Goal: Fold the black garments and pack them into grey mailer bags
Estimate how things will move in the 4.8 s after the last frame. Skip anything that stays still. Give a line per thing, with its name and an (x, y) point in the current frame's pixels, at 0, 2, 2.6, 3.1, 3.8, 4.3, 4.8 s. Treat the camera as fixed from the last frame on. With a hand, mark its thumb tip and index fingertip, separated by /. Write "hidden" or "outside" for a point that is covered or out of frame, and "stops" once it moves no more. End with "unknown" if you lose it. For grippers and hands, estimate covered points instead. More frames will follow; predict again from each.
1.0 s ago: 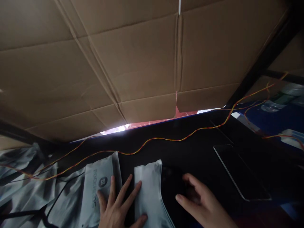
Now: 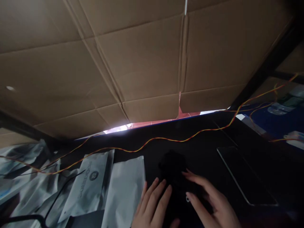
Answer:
black garment with white logo: (177, 187) (172, 185) (171, 178) (172, 180) (172, 183) (181, 193) (177, 192)
left hand: (170, 211)/(167, 188) (163, 206)/(168, 187) (175, 202)/(177, 173) (179, 212)/(173, 170) (153, 176)/(158, 176) unknown
right hand: (191, 192)/(185, 178) (200, 195)/(186, 181) (178, 174)/(173, 155) (178, 179)/(171, 162) (194, 166)/(187, 169) (226, 219)/(211, 201) (208, 189)/(205, 184)

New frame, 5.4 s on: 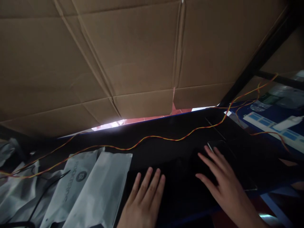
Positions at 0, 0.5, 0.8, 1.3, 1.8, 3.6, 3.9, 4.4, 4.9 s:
black garment with white logo: (176, 187) (179, 184) (181, 184) (183, 182) (163, 184) hidden (178, 187) (179, 185) (186, 180)
left hand: (159, 196)/(162, 173) (175, 205)/(171, 175) (168, 195)/(172, 174) (177, 190)/(178, 168) (145, 193)/(149, 172) unknown

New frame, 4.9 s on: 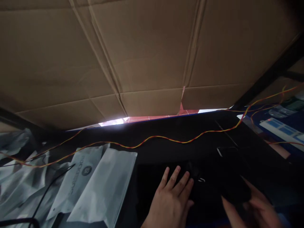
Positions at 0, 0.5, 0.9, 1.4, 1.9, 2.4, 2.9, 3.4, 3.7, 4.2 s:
black garment with white logo: (192, 187) (175, 187) (177, 187) (170, 187) (168, 189) (170, 190) (170, 198) (154, 199) (152, 201) (162, 200)
plain frosted grey mailer bag: (107, 186) (107, 186) (107, 186) (107, 186) (107, 186) (118, 187) (130, 187) (132, 190) (132, 189) (129, 191)
left hand: (193, 199)/(197, 180) (152, 200)/(159, 181) (159, 201)/(162, 181) (145, 193)/(152, 173) (133, 199)/(136, 183) (129, 198)/(131, 196) (144, 196)/(146, 191) (137, 189)/(139, 188) (134, 196)/(138, 195) (143, 201)/(142, 183)
right hand: (220, 197)/(223, 192) (201, 203)/(195, 189) (197, 187)/(202, 183) (162, 207)/(162, 186) (165, 207)/(160, 178) (192, 211)/(167, 184) (180, 203)/(172, 183) outside/(148, 197) outside/(144, 197) (165, 188)/(168, 175)

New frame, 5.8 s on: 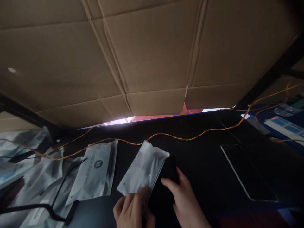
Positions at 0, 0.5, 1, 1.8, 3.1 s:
black garment with white logo: (162, 189) (164, 186) (160, 186) (152, 190) (153, 191)
plain frosted grey mailer bag: (144, 177) (145, 176) (139, 182) (150, 189) (153, 191)
right hand: (160, 177)/(162, 164) (162, 173)/(162, 164) (159, 170)/(163, 163) (162, 182)/(165, 171) (162, 159)/(163, 170)

